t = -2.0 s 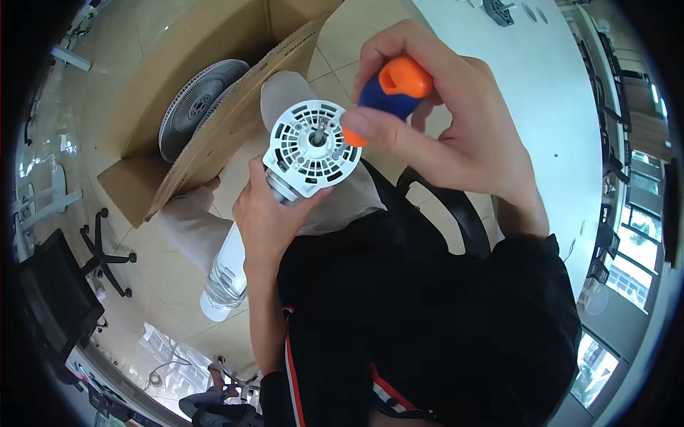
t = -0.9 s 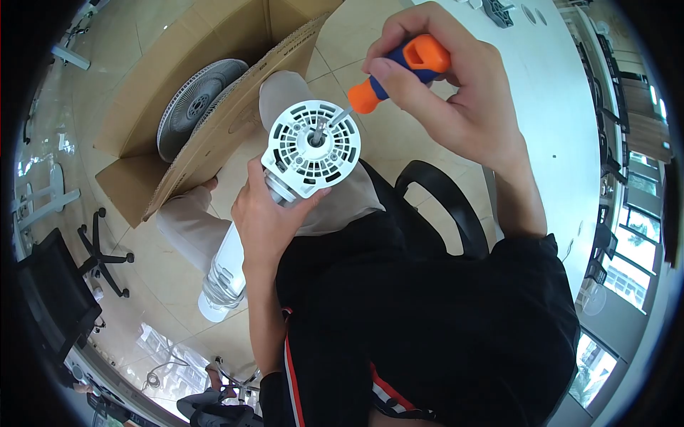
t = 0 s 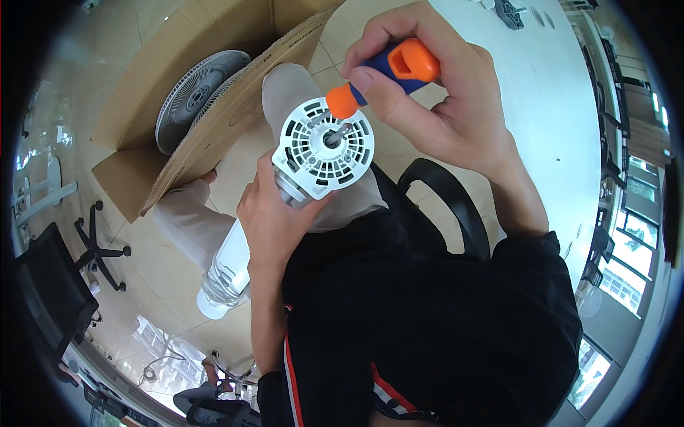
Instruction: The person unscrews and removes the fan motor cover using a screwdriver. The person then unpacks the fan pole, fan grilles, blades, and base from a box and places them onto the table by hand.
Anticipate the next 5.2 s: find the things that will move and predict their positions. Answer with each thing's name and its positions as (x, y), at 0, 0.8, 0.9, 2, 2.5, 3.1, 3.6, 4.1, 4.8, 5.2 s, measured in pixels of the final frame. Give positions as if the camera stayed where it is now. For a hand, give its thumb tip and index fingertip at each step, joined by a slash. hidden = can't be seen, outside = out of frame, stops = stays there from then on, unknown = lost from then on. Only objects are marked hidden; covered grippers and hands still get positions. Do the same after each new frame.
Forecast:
orange and blue screwdriver: (369, 81) (355, 63) (357, 64) (329, 59) (328, 65) (341, 61) (327, 62) (330, 70) (328, 75) (322, 66)
right hand: (355, 93)/(364, 55) (332, 63)/(367, 30) (332, 66)/(370, 29) (326, 82)/(302, 23) (303, 90)/(293, 31) (317, 75)/(320, 23) (319, 73)/(309, 10) (296, 91)/(298, 15) (327, 93)/(313, 54) (321, 79)/(300, 42)

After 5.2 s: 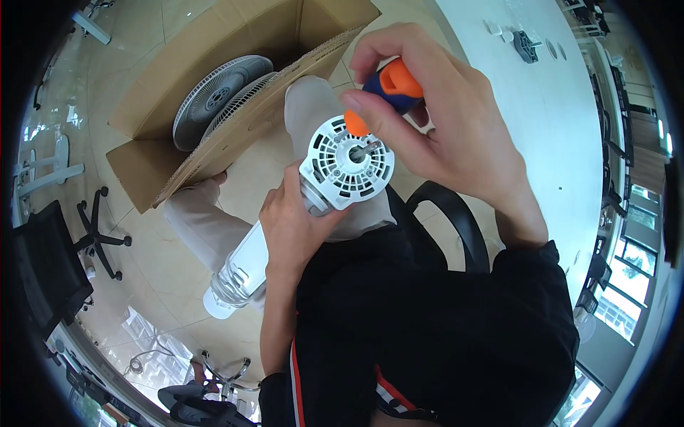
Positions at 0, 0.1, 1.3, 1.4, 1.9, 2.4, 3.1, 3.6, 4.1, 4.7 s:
orange and blue screwdriver: (381, 96) (376, 95) (382, 99) (387, 90) (382, 94) (371, 89) (365, 87) (376, 91) (369, 92) (374, 87)
right hand: (376, 107)/(367, 72) (374, 107)/(364, 72) (378, 120)/(374, 77) (366, 109)/(384, 61) (350, 122)/(367, 63) (370, 104)/(361, 39) (374, 103)/(368, 40) (366, 96)/(357, 17) (387, 86)/(381, 22) (397, 81)/(385, 36)

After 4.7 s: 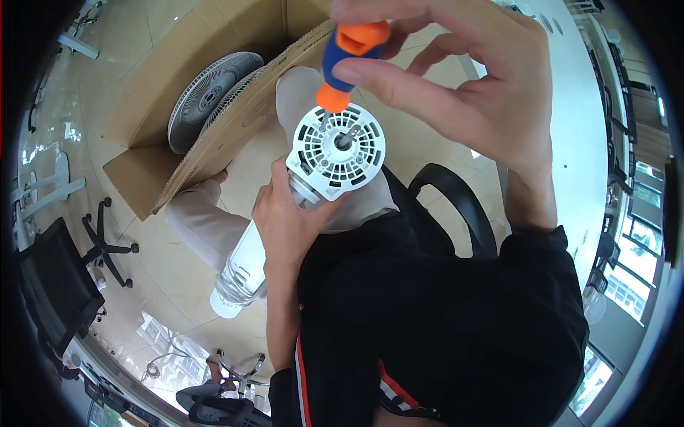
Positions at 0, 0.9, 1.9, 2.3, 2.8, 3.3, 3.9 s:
right hand: (368, 59)/(348, 12) (366, 94)/(358, 30) (366, 76)/(337, 24) (351, 60)/outside (368, 76)/(351, 19) (348, 75)/(362, 44) (376, 64)/(346, 11)

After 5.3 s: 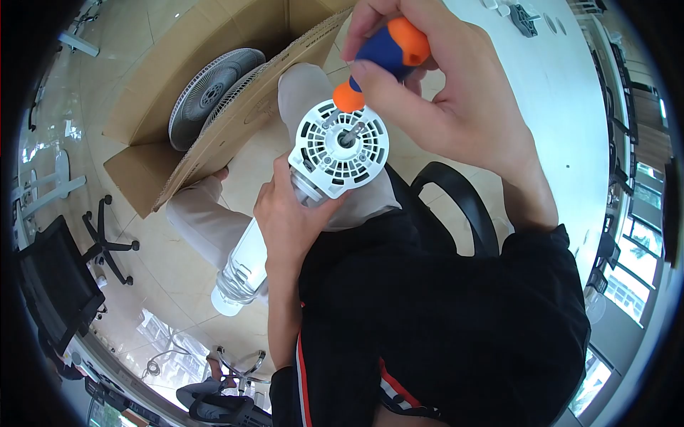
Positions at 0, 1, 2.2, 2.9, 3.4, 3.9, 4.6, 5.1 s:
orange and blue screwdriver: (373, 66) (368, 101) (321, 151) (282, 169) (272, 176) (295, 166) (315, 133) (281, 148)
right hand: (374, 114)/(368, 36) (355, 122)/(361, 62) (325, 126)/(308, 114) (236, 125)/(269, 131) (260, 64)/(263, 136) (279, 134)/(303, 103) (326, 92)/(304, 81) (293, 160)/(286, 57)

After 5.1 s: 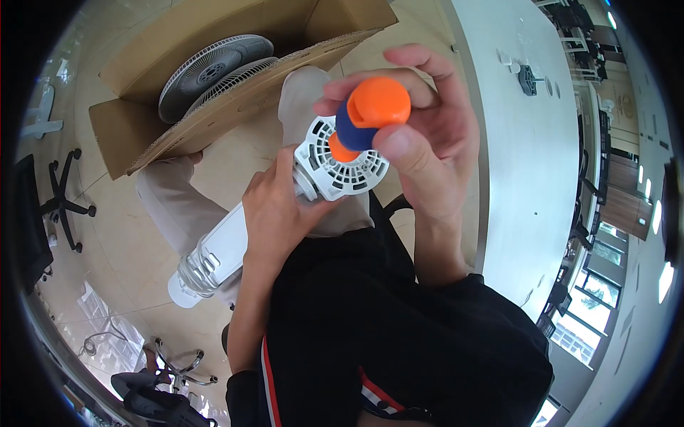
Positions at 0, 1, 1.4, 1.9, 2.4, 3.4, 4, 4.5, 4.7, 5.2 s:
orange and blue screwdriver: (358, 128) (384, 124) (380, 114) (378, 133) (384, 130) (394, 127) stops
right hand: (383, 141)/(383, 51) (400, 146)/(403, 44) (417, 116)/(411, 53) (400, 150)/(412, 78) (410, 133)/(414, 81) (433, 130)/(448, 62) (429, 128)/(432, 79) (421, 138)/(424, 86) (421, 123)/(427, 78) (403, 138)/(424, 80)

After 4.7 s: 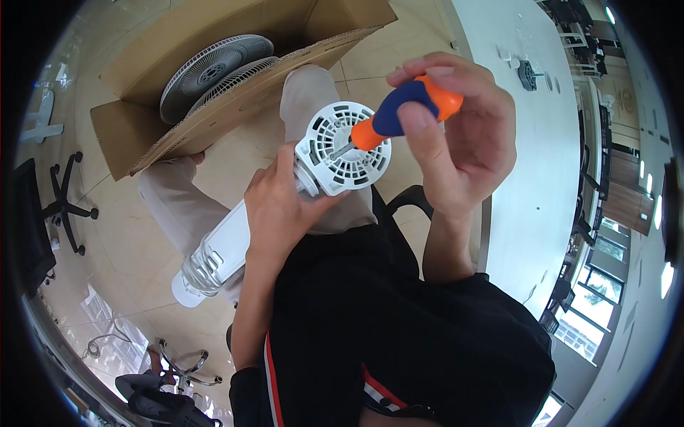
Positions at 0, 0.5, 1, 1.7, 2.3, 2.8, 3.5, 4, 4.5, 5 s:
orange and blue screwdriver: (393, 117) (397, 119) (391, 118) (389, 121) (401, 122) (389, 121) (389, 118) (391, 118) (393, 114) (407, 127)
right hand: (422, 116)/(427, 72) (405, 131)/(424, 73) (433, 119)/(432, 59) (413, 129)/(428, 73) (431, 128)/(444, 71) (410, 131)/(413, 86) (412, 128)/(447, 55) (401, 131)/(462, 66) (411, 127)/(447, 85) (416, 133)/(473, 94)

